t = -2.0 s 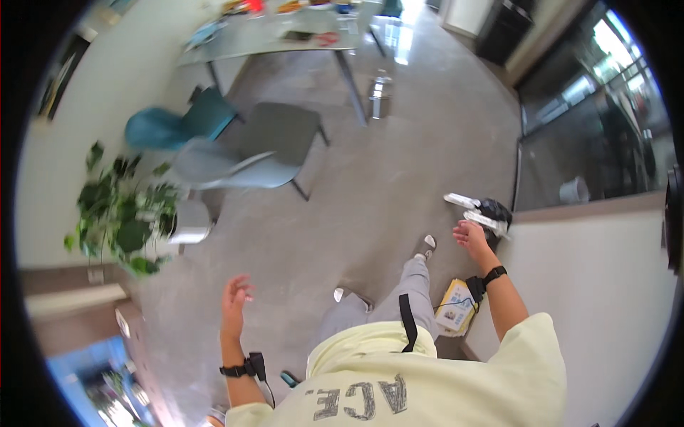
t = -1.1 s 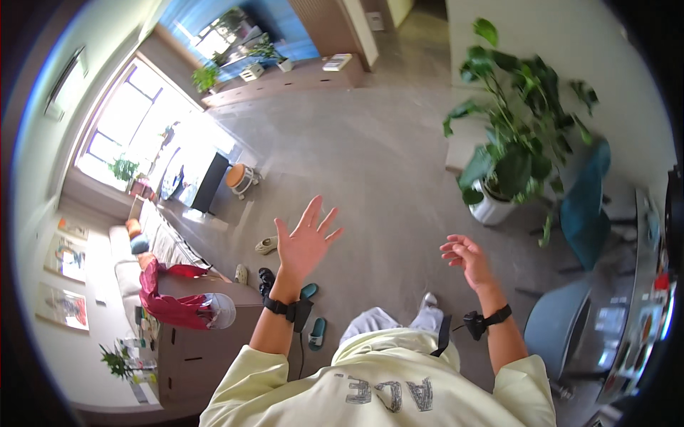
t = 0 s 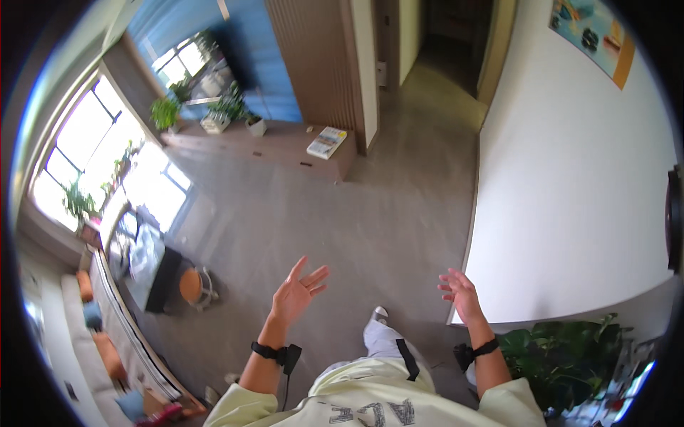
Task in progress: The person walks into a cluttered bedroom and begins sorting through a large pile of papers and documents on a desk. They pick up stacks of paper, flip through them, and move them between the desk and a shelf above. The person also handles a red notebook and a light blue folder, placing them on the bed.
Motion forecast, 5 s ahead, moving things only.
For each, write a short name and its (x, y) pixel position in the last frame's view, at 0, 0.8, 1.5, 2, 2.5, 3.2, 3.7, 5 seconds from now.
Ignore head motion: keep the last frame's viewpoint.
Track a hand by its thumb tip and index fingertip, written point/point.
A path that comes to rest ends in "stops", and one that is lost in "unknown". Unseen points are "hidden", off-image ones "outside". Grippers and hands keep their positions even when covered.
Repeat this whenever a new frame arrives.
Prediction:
left hand: (289, 277)/(315, 262) (383, 71)/(394, 74) (412, 38)/(417, 41) (428, 31)/(429, 34) (456, 24)/(458, 27) (508, 43)/(514, 49) (547, 66)/(548, 70) (621, 121)/(619, 122)
right hand: (453, 282)/(450, 270) (474, 116)/(478, 119) (467, 60)/(472, 64) (475, 53)/(479, 55) (493, 47)/(498, 50) (521, 58)/(527, 65) (557, 84)/(558, 86) (641, 159)/(640, 158)

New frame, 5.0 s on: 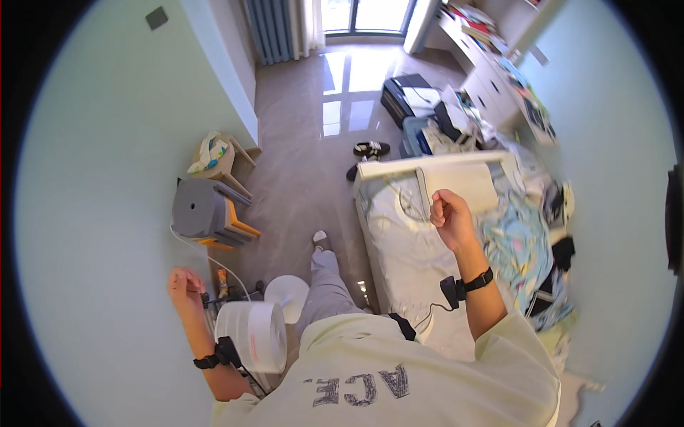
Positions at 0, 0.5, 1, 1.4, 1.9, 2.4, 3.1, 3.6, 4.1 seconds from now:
left hand: (181, 272)/(189, 277) (185, 142)/(186, 141) (278, 15)/(278, 17) outside outside (451, 4)/(452, 6) (457, 31)/(457, 32) (465, 24)/(466, 26) (465, 30)/(459, 32)
right hand: (445, 192)/(436, 198) (389, 112)/(386, 115) (379, 62)/(376, 63) (411, 34)/(409, 35) (441, 29)/(438, 30) (468, 29)/(466, 31) (470, 37)/(469, 44) stops

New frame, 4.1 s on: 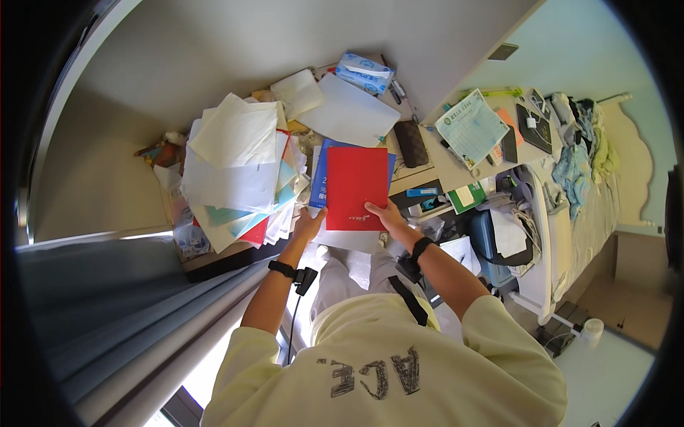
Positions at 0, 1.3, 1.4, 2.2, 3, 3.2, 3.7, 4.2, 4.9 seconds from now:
stack of books with red notebook on top: (356, 190) (366, 216) (366, 215) (353, 214) (356, 214) (356, 214) (367, 209) (360, 197) (357, 187)
light blue folder: (348, 112) (348, 112) (348, 112) (357, 125) (352, 89) stops
left hand: (328, 208)/(307, 210) (344, 221)/(333, 223) (343, 221)/(334, 224) (331, 223)/(314, 212) (334, 222)/(314, 212) (338, 223)/(317, 211) (345, 232)/(328, 201) (336, 227)/(331, 201) (340, 184)/(347, 188)
right hand: (366, 204)/(369, 197) (387, 221)/(380, 222) (387, 221)/(379, 223) (384, 152)/(385, 158) (392, 199)/(389, 220) (392, 205)/(372, 213) (408, 211)/(391, 209) (396, 216)/(393, 194) (387, 183)/(383, 183)

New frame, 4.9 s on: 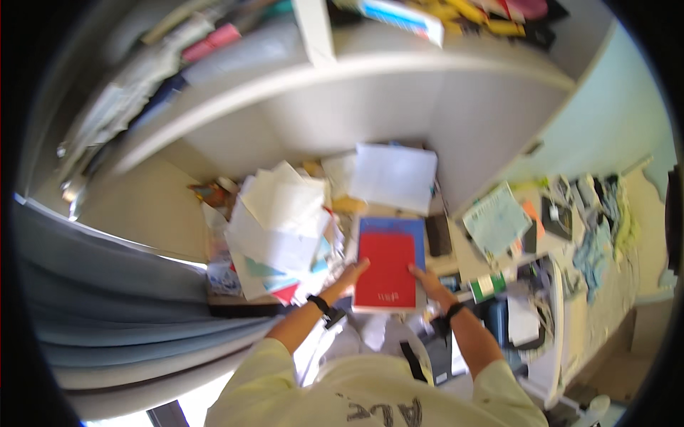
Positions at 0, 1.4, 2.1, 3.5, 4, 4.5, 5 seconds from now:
stack of printed white papers: (128, 94) (176, 49) (165, 37) (163, 46) (155, 46) (143, 98) (134, 109)
left hand: (373, 261)/(378, 266) (174, 243)/(164, 229) (170, 237)/(163, 225) (171, 235)/(156, 219) (158, 233)/(135, 206) (96, 183)/(109, 150) (75, 204)/(82, 162)
right hand: (415, 269)/(411, 267) (122, 120)/(125, 101) (109, 68)/(89, 49) (133, 62)/(156, 38) (164, 21)/(156, 12) (168, 56)/(134, 52) (133, 119)/(99, 110)

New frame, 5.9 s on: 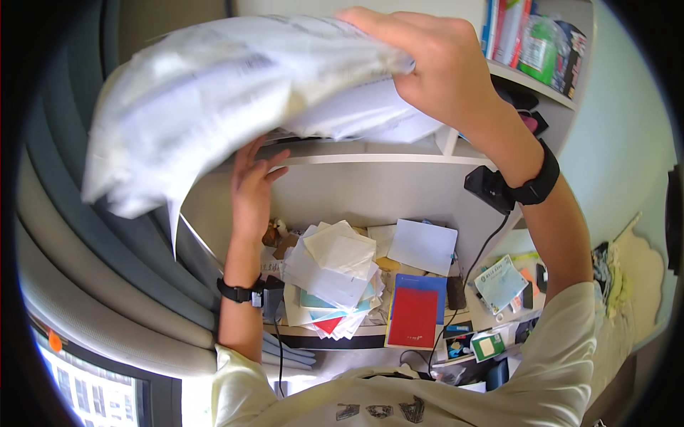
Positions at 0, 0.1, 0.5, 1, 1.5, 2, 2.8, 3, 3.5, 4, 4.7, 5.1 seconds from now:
stack of printed white papers: (246, 91) (326, 106) (415, 182) (435, 249) (410, 308) (409, 292) (414, 300) stops
left hand: (261, 161)/(259, 135) (247, 160)/(259, 138) (369, 218)/(356, 181) (405, 260)/(411, 240) (397, 288)/(397, 279) (395, 269)/(394, 260) (337, 319)/(340, 314) (337, 343)/(362, 353) (330, 396)/(337, 395) outside outside (301, 412)/(307, 411)
right hand: (386, 54)/(354, 25) (411, 60)/(413, 33) (477, 241)/(476, 217) (470, 293)/(475, 276) (438, 312)/(439, 305) (434, 301)/(433, 298) (457, 327)/(462, 322) (456, 364)/(457, 360) (430, 386)/(426, 386) (430, 399)/(427, 400) outside outside

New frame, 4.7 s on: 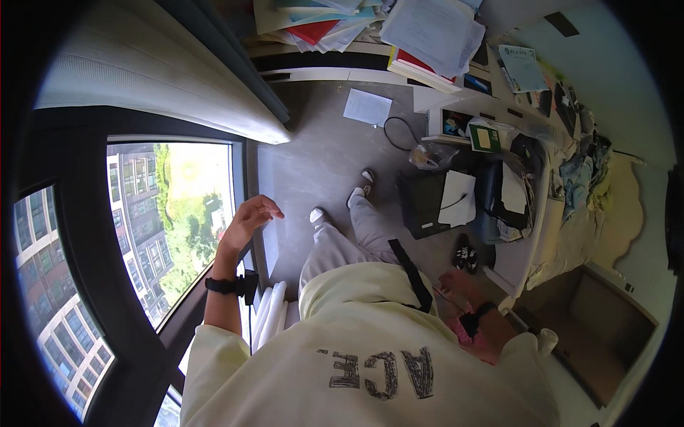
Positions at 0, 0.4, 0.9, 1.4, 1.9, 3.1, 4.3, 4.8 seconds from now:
single printed sheet of paper: (368, 108) (368, 108) (368, 108) (365, 108) (363, 108) (418, 107) outside outside
left hand: (269, 214)/(277, 211) (271, 165)/(279, 162) (287, 205)/(287, 208) (285, 199)/(286, 202) (284, 199)/(286, 200) (365, 147)/(366, 134) (458, 1)/outside unknown
right hand: (442, 280)/(439, 282) (455, 230)/(453, 235) (383, 119)/(387, 116) (384, 125)/(384, 123) (372, 126)/(377, 119) (427, 157)/(423, 161) outside outside

